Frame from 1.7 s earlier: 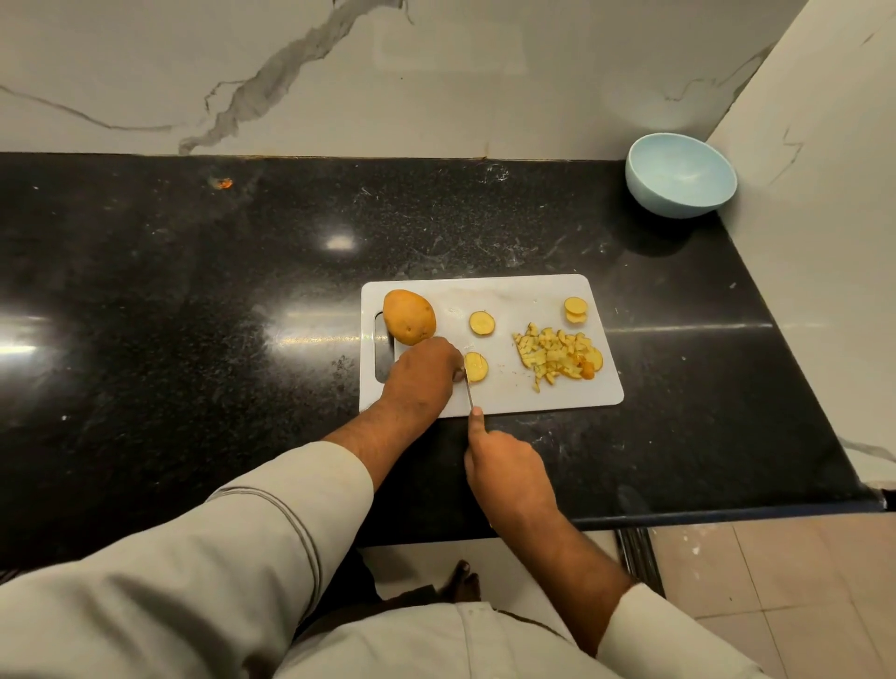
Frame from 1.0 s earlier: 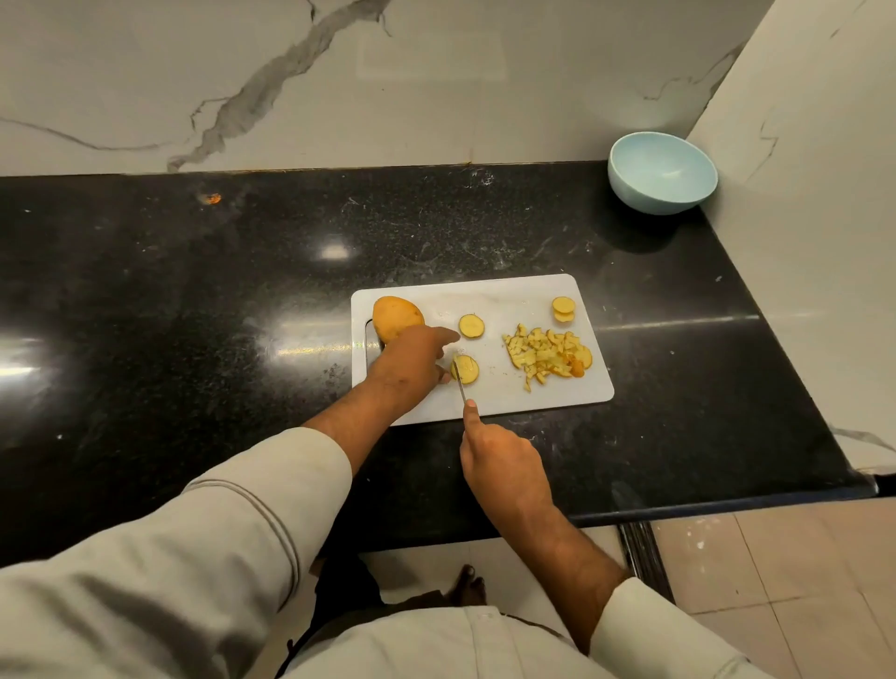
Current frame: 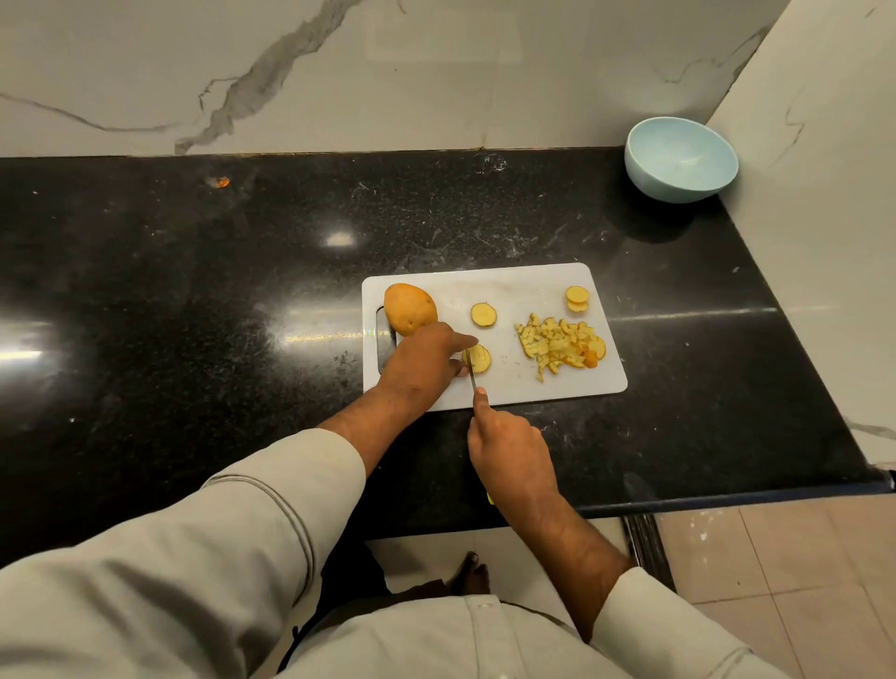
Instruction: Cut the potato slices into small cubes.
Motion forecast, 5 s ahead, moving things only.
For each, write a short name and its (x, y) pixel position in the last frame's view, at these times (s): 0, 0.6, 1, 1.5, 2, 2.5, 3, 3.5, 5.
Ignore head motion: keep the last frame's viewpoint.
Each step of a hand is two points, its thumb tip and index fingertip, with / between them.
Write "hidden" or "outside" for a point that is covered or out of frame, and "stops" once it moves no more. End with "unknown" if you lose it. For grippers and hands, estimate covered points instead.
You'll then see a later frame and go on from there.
small knife with yellow handle: (475, 382) (499, 406) (499, 373) (501, 365) (536, 359) (531, 370) (527, 374) (526, 377) (513, 376)
left hand: (462, 362)/(470, 335) (461, 366)/(469, 338) (474, 372)/(467, 332) (476, 370)/(462, 338) (497, 378)/(489, 344) (503, 350)/(486, 338) (505, 357)/(482, 326) (498, 375)/(489, 353) (475, 372)/(474, 357)
right hand: (473, 414)/(479, 377) (502, 445)/(505, 402) (496, 405)/(502, 364) (498, 393)/(506, 355) (531, 388)/(541, 352) (526, 403)/(535, 365) (525, 404)/(532, 369) (522, 406)/(532, 370) (510, 402)/(519, 365)

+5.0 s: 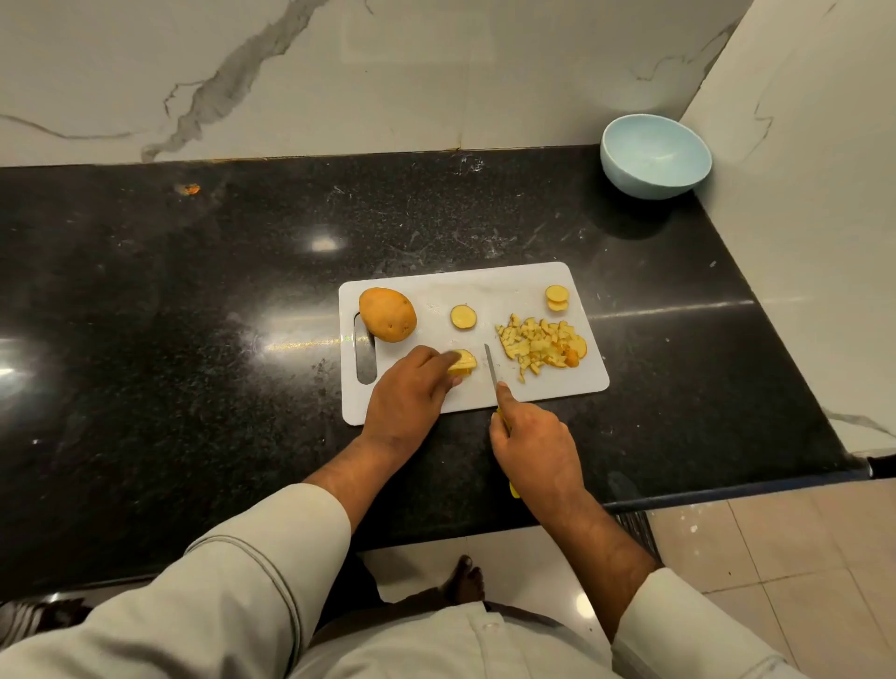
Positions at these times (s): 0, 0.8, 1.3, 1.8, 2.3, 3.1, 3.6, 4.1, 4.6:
small knife with yellow handle: (494, 378) (495, 378) (497, 370) (488, 375) (491, 376) (480, 378) (484, 376) (472, 372) (471, 379)
right hand: (491, 405)/(500, 367) (492, 404)/(502, 366) (493, 398)/(503, 360) (486, 404)/(496, 365) (487, 404)/(496, 365) (476, 407)/(484, 368) (481, 404)/(489, 365) (471, 403)/(476, 365) (477, 394)/(474, 359)

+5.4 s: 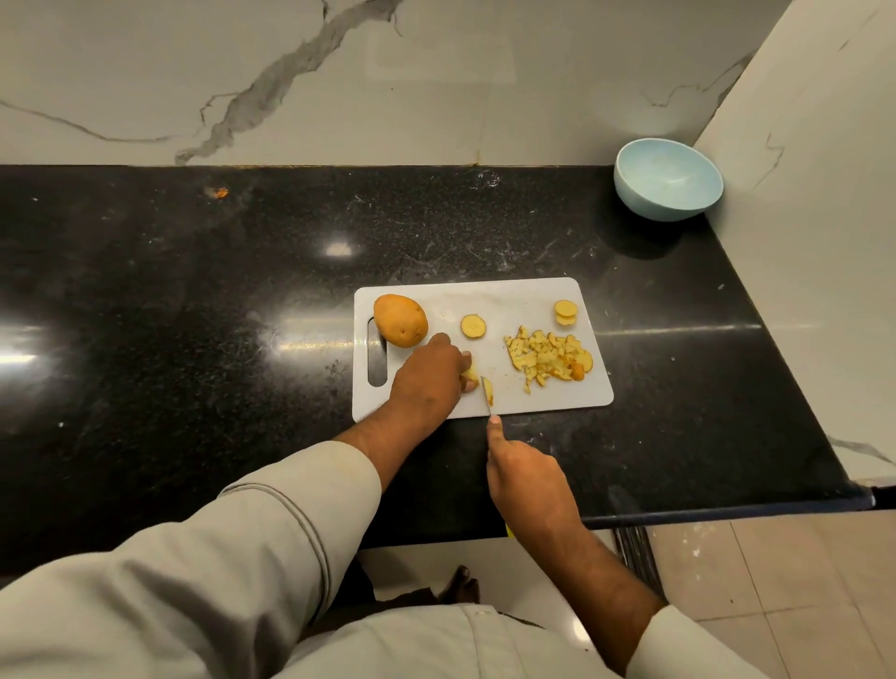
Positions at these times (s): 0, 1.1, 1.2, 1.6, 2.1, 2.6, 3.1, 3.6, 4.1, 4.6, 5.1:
small knife with yellow handle: (491, 409) (472, 379) (475, 385) (488, 411) (468, 380) (467, 376) (484, 402) (464, 382) (464, 386) (455, 390) (475, 375)
stack of round potato slices: (472, 378) (470, 363) (471, 364) (469, 369) (469, 366) (470, 364) (468, 367) (466, 368) (467, 370) (466, 368) (482, 363)
left hand: (470, 360)/(454, 363) (460, 369)/(455, 363) (464, 372)/(455, 366) (462, 366)/(452, 369) (460, 371)/(454, 379) (459, 367)/(451, 374) (459, 372)/(451, 368) (458, 366)/(456, 364) (462, 368)/(458, 375) (425, 363)/(432, 359) (438, 376)/(443, 347)
right hand: (492, 446)/(492, 402) (483, 419)/(476, 366) (485, 429)/(478, 375) (495, 453)/(493, 403) (474, 414)/(472, 370) (480, 413)/(471, 364) (490, 441)/(486, 394) (472, 417)/(469, 373) (479, 426)/(470, 375) (465, 431)/(460, 382) (477, 401)/(478, 365)

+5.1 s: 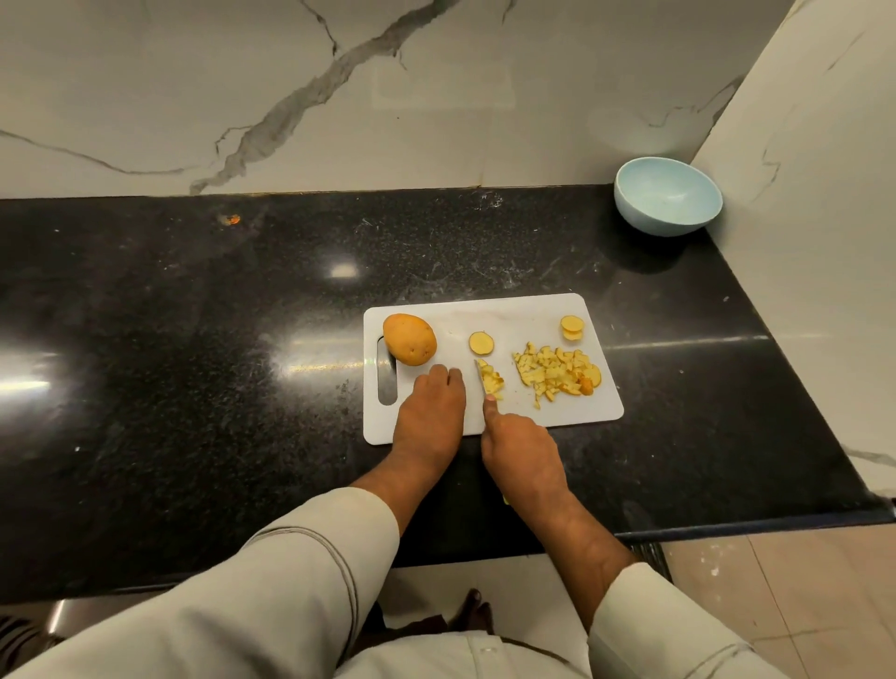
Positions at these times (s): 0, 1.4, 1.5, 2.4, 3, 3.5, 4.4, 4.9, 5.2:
small knife with yellow handle: (484, 392) (510, 385) (502, 383) (482, 377) (495, 420) (480, 383) (497, 427) (476, 382) (474, 381)
stack of round potato slices: (482, 343) (472, 379) stops
left hand: (447, 393)/(452, 365) (474, 387)/(470, 361) (473, 386)/(467, 358) (473, 375)/(470, 374) (466, 379)/(464, 361) (463, 383)/(471, 384) (463, 383)/(462, 366) (464, 386)/(467, 387) (462, 378)/(463, 383)
right hand: (487, 417)/(487, 381) (519, 414)/(515, 379) (510, 414)/(507, 375) (493, 406)/(488, 368) (503, 456)/(496, 411) (490, 413)/(484, 372) (507, 466)/(500, 420) (485, 413)/(477, 372) (488, 410)/(476, 370)

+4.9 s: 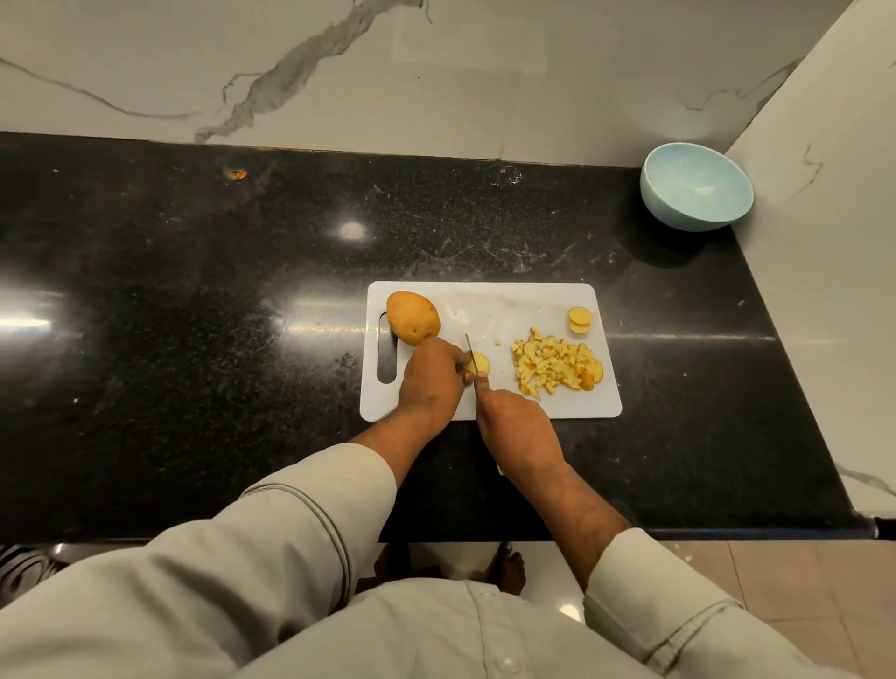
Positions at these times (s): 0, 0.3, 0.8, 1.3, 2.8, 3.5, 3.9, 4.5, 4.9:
small knife with yellow handle: (476, 368) (474, 367) (494, 411) (472, 371) (504, 389) (515, 384) (496, 377) (488, 373) (480, 371)
left hand: (464, 370)/(467, 371) (463, 362)/(464, 367) (462, 364)/(462, 362) (458, 369)/(464, 378) (474, 370)/(496, 345) (484, 368)/(469, 350) (462, 365)/(462, 358) (472, 364)/(467, 355) (472, 360)/(469, 356)
right hand: (482, 400)/(479, 357) (486, 396)/(477, 355) (499, 445)/(496, 401) (478, 400)/(475, 360) (498, 412)/(510, 377) (508, 410)/(520, 375) (495, 402)/(502, 366) (491, 409)/(496, 368) (483, 410)/(485, 369)

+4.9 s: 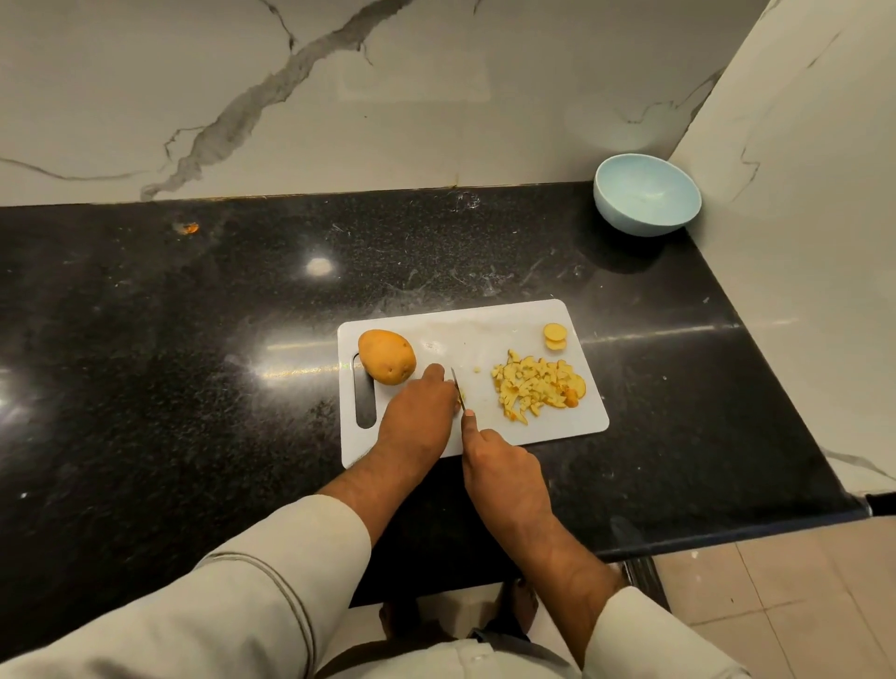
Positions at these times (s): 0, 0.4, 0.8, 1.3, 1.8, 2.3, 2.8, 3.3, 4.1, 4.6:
small knife with yellow handle: (462, 402) (463, 399) (460, 400) (468, 427) (458, 408) (459, 419) (453, 410) (448, 403) (476, 407) (497, 401)
stack of round potato slices: (458, 398) (453, 396) (457, 395) (458, 395) (456, 397) (456, 396) (454, 397) (455, 396) (483, 394) hidden
left hand: (453, 392)/(450, 387) (449, 392)/(445, 394) (452, 392)/(451, 394) (448, 391)/(450, 395) (442, 397)/(443, 401) (438, 393)/(440, 399) (438, 400)/(439, 395) (440, 399)/(440, 399) (422, 391)/(429, 376) (553, 336)/(553, 316)
right hand: (470, 442)/(467, 399) (468, 439)/(468, 396) (471, 438)/(466, 394) (484, 468)/(469, 416) (470, 450)/(464, 403) (476, 460)/(463, 409) (467, 451)/(459, 403) (465, 441)/(453, 392) (483, 440)/(481, 396) (499, 431)/(496, 386)

